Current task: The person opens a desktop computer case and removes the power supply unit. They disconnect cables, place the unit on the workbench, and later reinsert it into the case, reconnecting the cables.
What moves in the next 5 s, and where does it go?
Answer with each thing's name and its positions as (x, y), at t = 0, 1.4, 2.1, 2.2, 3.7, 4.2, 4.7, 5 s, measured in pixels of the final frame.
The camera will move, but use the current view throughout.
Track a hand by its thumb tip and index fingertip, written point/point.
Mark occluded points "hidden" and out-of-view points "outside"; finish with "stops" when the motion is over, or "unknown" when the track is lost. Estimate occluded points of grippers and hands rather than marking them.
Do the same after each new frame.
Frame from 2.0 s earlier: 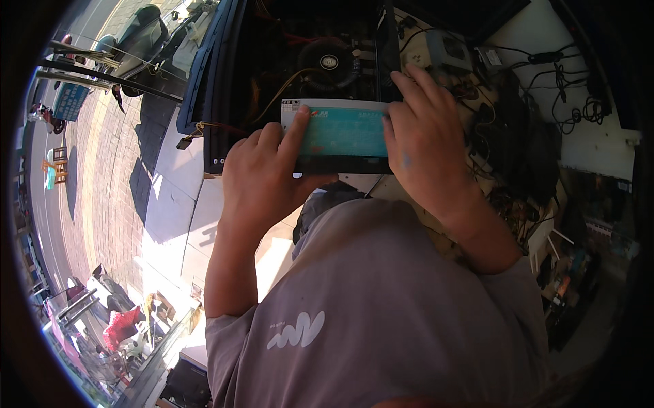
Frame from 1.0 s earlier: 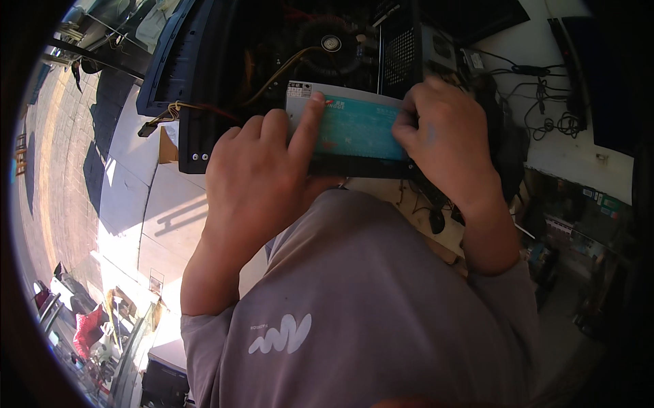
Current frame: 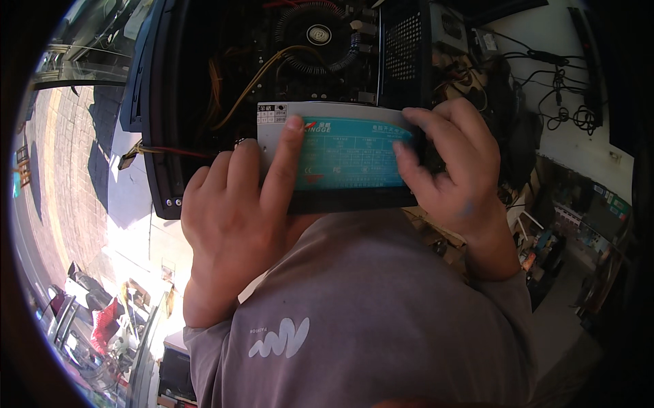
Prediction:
teal power supply label sticker: (349, 154) (339, 166) (340, 169) (340, 170) (339, 176) (352, 175) (347, 175) (353, 203)
left hand: (327, 199)/(300, 112) (328, 211)/(282, 126) (329, 211)/(284, 126) (330, 211)/(284, 125) (333, 206)/(269, 117) (297, 175)/(304, 135) (292, 181)/(305, 161) (300, 190)/(307, 183)
right hand: (411, 142)/(416, 130) (383, 189)/(393, 172) (380, 203)/(388, 193) (379, 205)/(389, 194) (395, 215)/(402, 202) (398, 200)/(407, 186) (380, 179)/(392, 168) (385, 196)/(396, 185)

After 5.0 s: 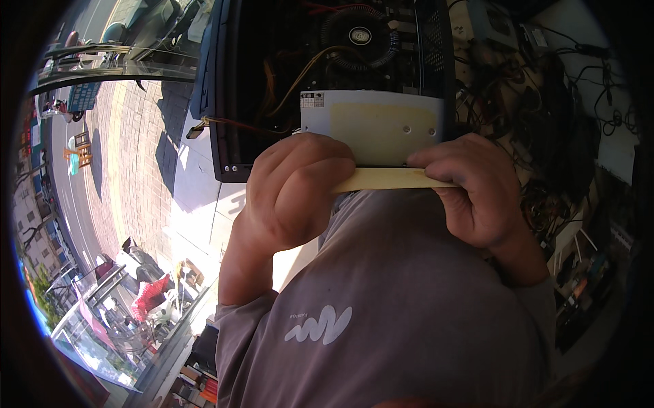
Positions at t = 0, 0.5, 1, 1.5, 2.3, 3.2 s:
teal power supply label sticker: (386, 180) (249, 76) (339, 236) (328, 232) (349, 225) (245, 266)
left hand: (343, 167)/(343, 157) (177, 161)/(150, 138) (317, 206)/(313, 210) (297, 231)/(292, 219) (311, 238)/(299, 214) (243, 269)/(238, 257)
right hand: (419, 177)/(427, 165) (448, 99)/(440, 61) (347, 89)/(344, 68) (369, 172)/(373, 146) (373, 200)/(358, 208) (254, 262)/(241, 259)

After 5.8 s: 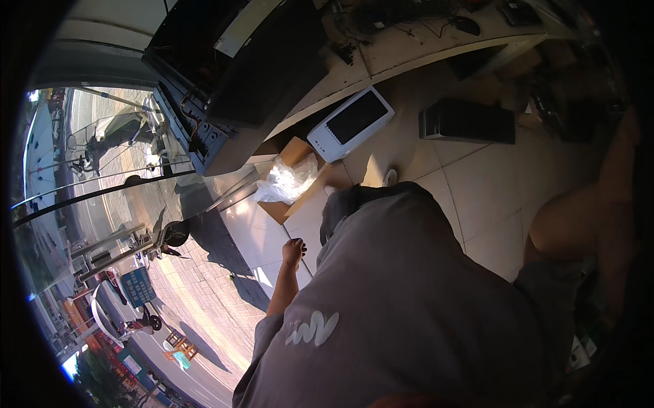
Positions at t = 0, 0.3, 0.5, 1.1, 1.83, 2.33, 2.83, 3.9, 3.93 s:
left hand: (301, 240)/(304, 241) (315, 232)/(315, 233) (307, 227)/(308, 230) (309, 177)/(312, 178) (326, 183)/(328, 189) (297, 149)/(296, 153) (281, 70)/(252, 58) (276, 61)/(250, 59) (276, 61)/(250, 58)

